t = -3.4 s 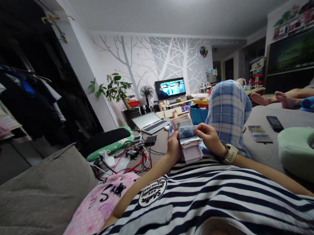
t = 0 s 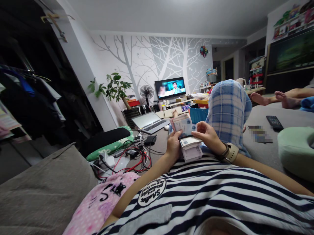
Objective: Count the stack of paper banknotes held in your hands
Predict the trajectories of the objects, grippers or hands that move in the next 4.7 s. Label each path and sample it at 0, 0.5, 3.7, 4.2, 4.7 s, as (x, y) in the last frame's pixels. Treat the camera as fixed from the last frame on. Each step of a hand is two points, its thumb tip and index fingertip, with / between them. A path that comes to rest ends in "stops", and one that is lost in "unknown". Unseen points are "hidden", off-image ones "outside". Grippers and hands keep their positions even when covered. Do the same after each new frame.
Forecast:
right hand: (189, 132)/(196, 131) (191, 129)/(196, 133) (194, 128)/(195, 136) (189, 131)/(197, 133) (190, 131)/(195, 133)

